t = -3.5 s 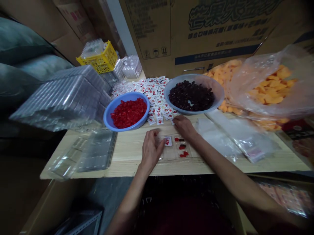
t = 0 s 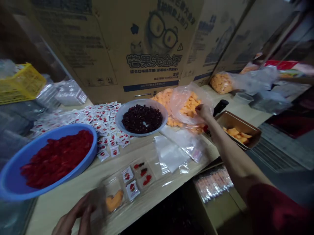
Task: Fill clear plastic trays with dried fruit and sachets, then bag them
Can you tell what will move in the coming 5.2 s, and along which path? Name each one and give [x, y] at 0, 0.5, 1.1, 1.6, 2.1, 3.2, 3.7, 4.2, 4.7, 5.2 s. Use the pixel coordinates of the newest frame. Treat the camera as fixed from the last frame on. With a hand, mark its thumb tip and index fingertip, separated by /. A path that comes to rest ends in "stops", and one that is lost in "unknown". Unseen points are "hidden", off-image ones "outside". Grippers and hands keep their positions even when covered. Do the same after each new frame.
orange mango-shaped piece: hidden hidden [189, 151] [105, 187] [112, 195] [104, 196] stops
clear plastic lid: hidden hidden hidden hidden hidden outside outside outside outside [90, 225]
right hand: [197, 110]/[195, 110] [229, 127]/[233, 128] [197, 152]/[195, 147] [113, 198]/[111, 190] [117, 193]/[109, 192] [140, 190]/[138, 181] [141, 191]/[141, 183] [142, 190]/[141, 183] [140, 196]/[139, 187] [119, 208]/[119, 193]

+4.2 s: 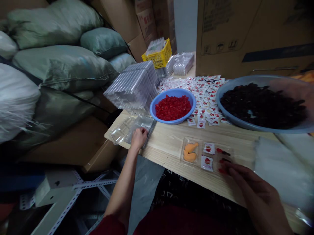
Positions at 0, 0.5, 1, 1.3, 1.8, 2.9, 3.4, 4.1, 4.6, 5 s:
clear plastic tray: [207, 156] [207, 156] [207, 156] [207, 156] [204, 151] [200, 187] [191, 179] [191, 166] [225, 158] [235, 170]
red and white sachet: [209, 148] [209, 148] [209, 148] [209, 148] [206, 144] [202, 176] [194, 170] [194, 156] [229, 150] [237, 163]
red and white sachet: [207, 163] [207, 163] [207, 163] [207, 163] [204, 157] [202, 197] [197, 190] [198, 175] [236, 168] [244, 183]
orange mango-shaped piece: [189, 156] [189, 156] [189, 156] [189, 156] [189, 150] [182, 191] [178, 188] [180, 175] [213, 167] [220, 182]
orange mango-shaped piece: [191, 147] [191, 147] [191, 147] [191, 147] [191, 141] [183, 175] [177, 174] [178, 162] [208, 155] [216, 167]
clear plastic lid: [141, 130] [140, 130] [189, 156] [207, 157] [204, 149] [202, 186] [194, 179] [193, 165] [228, 158] [239, 170]
clear plastic bag: [285, 173] [285, 173] [285, 173] [285, 173] [285, 173] [285, 173] [282, 170] [278, 171] [283, 170] [285, 172]
left hand: [147, 131]/[147, 133] [139, 131]/[140, 132] [166, 166]/[171, 166] [183, 153]/[179, 141] [184, 140]/[187, 135] [192, 188]/[192, 179] [191, 190]/[184, 173] [190, 177]/[185, 167] [221, 163]/[215, 154] [233, 179]/[223, 168]
right hand: [232, 173]/[228, 166] [228, 175]/[224, 167] [209, 165]/[207, 155] [234, 172]/[237, 160] [223, 157]/[229, 145] [221, 184]/[219, 170] [297, 184]/[292, 176] [269, 169]/[279, 178] [282, 178]/[284, 181] [303, 186]/[298, 186]

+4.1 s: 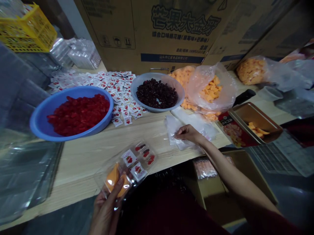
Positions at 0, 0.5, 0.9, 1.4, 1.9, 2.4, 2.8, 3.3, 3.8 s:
clear plastic tray: [129, 170] [152, 143] [160, 148] [163, 148] [166, 146] [170, 146] [171, 149] [187, 137] [191, 135]
red and white sachet: [129, 158] [151, 136] [159, 142] [164, 142] [167, 139] [170, 139] [172, 141] hidden hidden
red and white sachet: [138, 172] [160, 146] [167, 153] [169, 155] [170, 152] [176, 150] [177, 154] hidden hidden
orange mango-shaped piece: [124, 186] [148, 155] [156, 163] [158, 159] [162, 158] [167, 157] [168, 160] hidden hidden
orange mango-shaped piece: [112, 178] [138, 149] [148, 156] [151, 155] [154, 149] [158, 149] [160, 152] [177, 139] [180, 137]
clear plastic lid: [129, 168] [152, 143] [160, 147] [163, 148] [166, 145] [170, 145] [171, 149] [187, 136] [192, 134]
clear plastic bag: [178, 133] [179, 132] [180, 132] [178, 135] [182, 136] [185, 138] [183, 144] [189, 133] [190, 133]
left hand: [128, 183]/[121, 177] [148, 151]/[144, 145] [158, 157]/[152, 152] [161, 158]/[156, 150] [164, 154]/[160, 147] [168, 151]/[161, 145] [169, 154]/[162, 146] [182, 144]/[180, 137] [173, 148]/[168, 148]
right hand: [173, 135]/[178, 138] [178, 137]/[179, 138] [184, 137]/[183, 138] [180, 129]/[180, 133] [177, 127]/[179, 131] [183, 147]/[181, 151] [177, 136]/[175, 137] [181, 133]/[179, 137] [177, 147]/[174, 152]

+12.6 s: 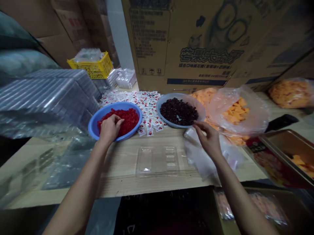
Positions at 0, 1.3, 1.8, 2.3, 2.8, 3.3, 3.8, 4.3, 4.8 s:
dark dried fruit piece: [194, 123] [171, 150] stops
dark dried fruit piece: hidden hidden hidden [182, 119] [172, 160] stops
red dried fruit piece: hidden hidden hidden hidden hidden hidden [175, 167] [170, 162] [170, 162]
red and white sachet: hidden hidden hidden hidden hidden hidden hidden [150, 131] [149, 140]
left hand: [122, 121]/[121, 122] [135, 124]/[137, 122] [122, 129]/[121, 128] [166, 154]/[168, 154] [128, 127]/[127, 124] [118, 122]/[119, 122] [178, 170]/[179, 168] [151, 133]/[151, 132] [147, 136]/[149, 137]
right hand: [195, 127]/[193, 123] [186, 144]/[182, 142] [184, 119]/[181, 117] [184, 120]/[183, 122] [179, 156]/[174, 157] [177, 174]/[172, 172] [182, 169]/[177, 165] [177, 165]/[172, 158] [160, 131]/[157, 132]

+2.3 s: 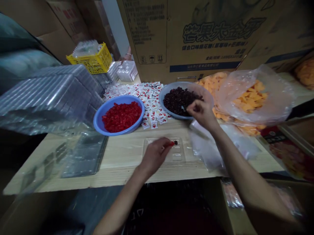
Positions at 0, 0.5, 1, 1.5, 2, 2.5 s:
dark dried fruit piece: [187, 110] [177, 151] stops
red dried fruit piece: hidden hidden hidden [180, 159] [175, 153] [175, 153]
red and white sachet: hidden hidden hidden hidden [154, 123] [153, 132]
left hand: [170, 146]/[172, 146] [131, 120]/[130, 117] [121, 115]/[122, 115] [183, 161]/[184, 159] [154, 125]/[154, 124] [150, 129]/[152, 129]
right hand: [189, 110]/[188, 112] [184, 148]/[179, 148] [182, 166]/[176, 163] [187, 160]/[182, 157] [181, 156]/[177, 150] [164, 123]/[161, 124]

